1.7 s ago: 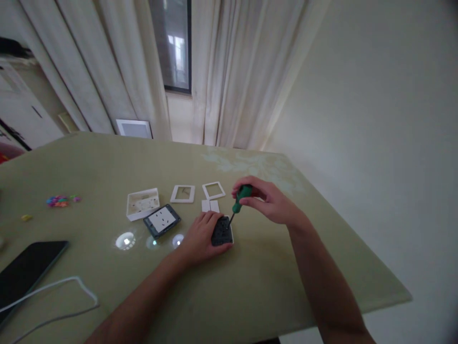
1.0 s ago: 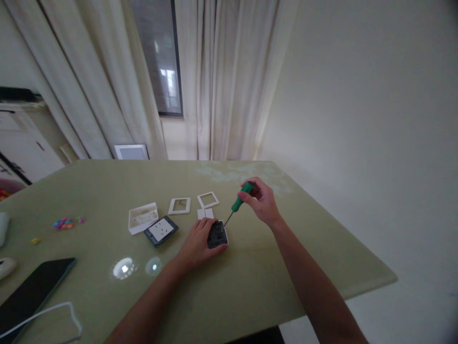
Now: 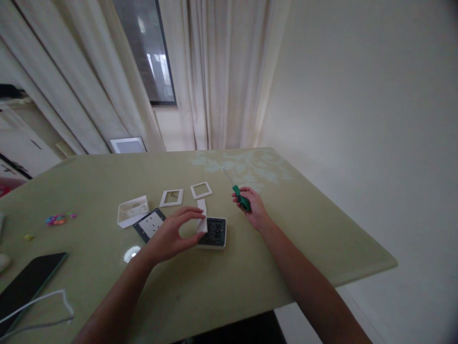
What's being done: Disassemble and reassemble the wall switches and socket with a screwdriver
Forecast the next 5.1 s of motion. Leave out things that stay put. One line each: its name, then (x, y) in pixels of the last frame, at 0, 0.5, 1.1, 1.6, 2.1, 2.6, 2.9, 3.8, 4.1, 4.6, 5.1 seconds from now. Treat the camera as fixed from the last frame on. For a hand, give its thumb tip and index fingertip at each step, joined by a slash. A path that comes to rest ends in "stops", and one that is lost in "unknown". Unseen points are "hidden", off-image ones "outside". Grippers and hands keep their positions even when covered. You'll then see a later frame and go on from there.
white switch rocker: (203, 226) (208, 228) (207, 232) (206, 234) (207, 239) (207, 238) (206, 240) (206, 243) (206, 243) hidden hidden
white switch rocker: (202, 204) (202, 204) (202, 204) (202, 204) (202, 204) (202, 204) (202, 204) (200, 209) (218, 237) (219, 244) (222, 247)
left hand: (201, 232)/(205, 219) (207, 238)/(212, 227) (207, 238)/(210, 234) (206, 239)/(211, 233) (203, 243)/(213, 232) (203, 243)/(213, 235) (204, 247)/(212, 234) (202, 214)/(205, 210) (218, 249)/(228, 230) (219, 258)/(228, 240) (217, 261)/(220, 249)

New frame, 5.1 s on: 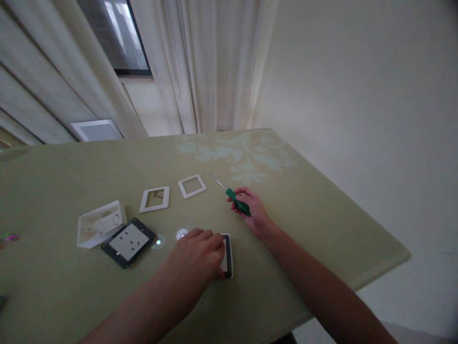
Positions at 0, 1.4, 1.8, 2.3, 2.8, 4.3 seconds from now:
green-handled screwdriver: (232, 195) (232, 192) (232, 192) (232, 194) (233, 194) (268, 177)
wall switch body in white box: (222, 256) (223, 257) (221, 255) (221, 255) (225, 256) (283, 194)
white switch rocker: hidden (215, 254) (271, 189) stops
white switch rocker: (223, 258) (225, 248) (279, 188) stops
thin white square switch frame: (192, 186) (192, 186) (192, 186) (197, 198) (226, 254) (286, 192)
left hand: (218, 276)/(220, 260) (227, 239)/(230, 231) (221, 218)/(223, 224) (201, 204)/(198, 207) (226, 271)/(226, 262) (281, 195)/(277, 189)
right hand: (235, 197)/(236, 194) (234, 185)/(232, 189) (234, 185)/(230, 187) (234, 194)/(235, 193) (236, 193)/(236, 192) (265, 186)/(272, 178)

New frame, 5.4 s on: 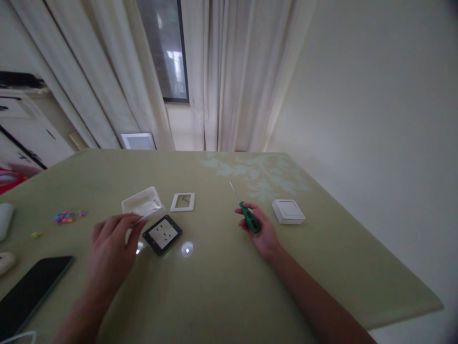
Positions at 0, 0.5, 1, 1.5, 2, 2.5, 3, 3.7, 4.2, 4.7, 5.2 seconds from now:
green-handled screwdriver: (244, 209) (253, 207) (252, 208) (251, 208) (248, 210) (243, 221) (244, 221) (245, 225) (245, 223) (246, 222) (248, 219)
white socket mounting box: (142, 204) (239, 255) (239, 255) (239, 255) (237, 254) (233, 254) (231, 246) stops
dark socket module with white face: (162, 234) (162, 234) (184, 230) (234, 251) (233, 254) (231, 254) (230, 245) (230, 245) (231, 245) (232, 243) (234, 241)
left hand: (143, 222)/(142, 221) (217, 259)/(217, 244) (190, 238)/(181, 211) (232, 264)/(238, 230) (233, 277)/(236, 236) (220, 277)/(229, 235) (221, 265)/(228, 232) (226, 264)/(225, 230) (226, 263)/(226, 230) (230, 259)/(229, 230) (228, 246)/(224, 223)
right hand: (252, 209)/(244, 206) (257, 208)/(253, 204) (257, 209)/(251, 206) (255, 208)/(251, 206) (252, 210)/(248, 209) (240, 232)/(240, 227) (243, 265)/(233, 228) (242, 267)/(234, 230) (244, 266)/(234, 228) (244, 266)/(235, 227) (241, 253)/(238, 225)

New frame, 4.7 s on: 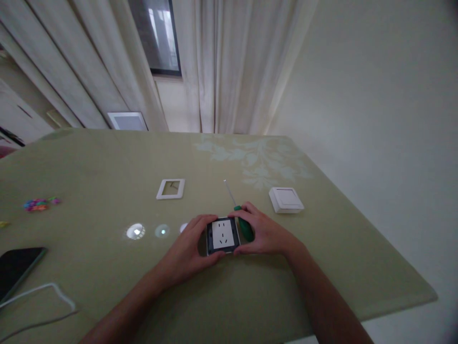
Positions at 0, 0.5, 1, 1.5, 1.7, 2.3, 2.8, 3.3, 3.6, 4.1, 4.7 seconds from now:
green-handled screwdriver: (239, 211) (241, 209) (242, 201) (246, 200) (244, 200) (244, 199) (243, 201) (244, 201) (244, 201) (245, 199) (218, 196)
small metal screw: hidden (173, 187) (192, 204) (213, 224) (212, 231) (214, 232) (214, 234) (213, 235) (212, 235) (212, 237) (207, 231)
left hand: (220, 250)/(219, 220) (217, 238)/(214, 212) (175, 187)/(178, 190) (208, 225)/(211, 226) (207, 229)/(212, 231) (209, 233)/(215, 233) (211, 235)/(215, 238) (209, 237)/(215, 239) (210, 236)/(215, 236) (218, 256)/(218, 220) (217, 254)/(218, 219)
right hand: (234, 257)/(227, 217) (231, 245)/(230, 215) (239, 211)/(232, 209) (243, 208)/(234, 206) (241, 209)/(233, 207) (242, 210)/(233, 207) (241, 210)/(232, 208) (241, 210)/(232, 208) (241, 210)/(233, 208) (247, 204)/(252, 197) (209, 189)/(211, 185)

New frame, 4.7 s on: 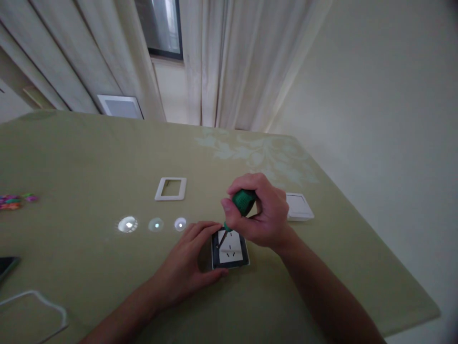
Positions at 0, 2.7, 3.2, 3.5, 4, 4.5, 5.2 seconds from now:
green-handled screwdriver: (236, 212) (218, 228) (226, 237) (229, 242) (219, 228) (227, 237) (220, 232)
white socket mounting box: (230, 249) (225, 253) (225, 252) (221, 247) (226, 252) (223, 252) (228, 251)
right hand: (224, 201)/(229, 198) (223, 235)/(199, 204) (214, 244)/(212, 213) (218, 242)/(215, 221) (223, 240)/(203, 210) (217, 243)/(211, 216) (228, 239)/(200, 211)

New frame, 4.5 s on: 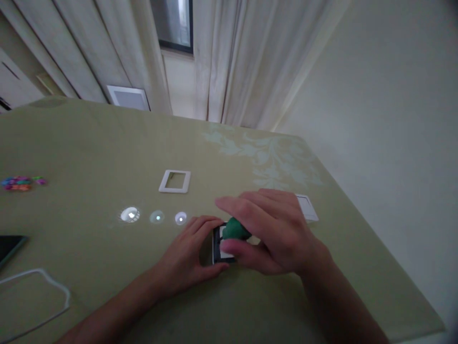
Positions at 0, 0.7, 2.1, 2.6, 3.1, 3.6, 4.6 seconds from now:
green-handled screwdriver: (233, 231) (227, 226) (272, 203) (264, 207) (262, 209) (263, 210) (265, 206)
small metal screw: hidden hidden hidden hidden (167, 177) (186, 190) (250, 235)
left hand: (223, 260)/(227, 229) (222, 261)/(227, 227) (201, 202)/(200, 194) (178, 175)/(173, 181) (170, 179)/(168, 173) (173, 175)/(174, 176) (248, 228)/(253, 236)
right hand: (223, 237)/(217, 210) (234, 233)/(206, 204) (299, 188)/(292, 192) (286, 196)/(276, 207) (284, 198)/(274, 207) (284, 198)/(276, 207) (287, 197)/(279, 207)

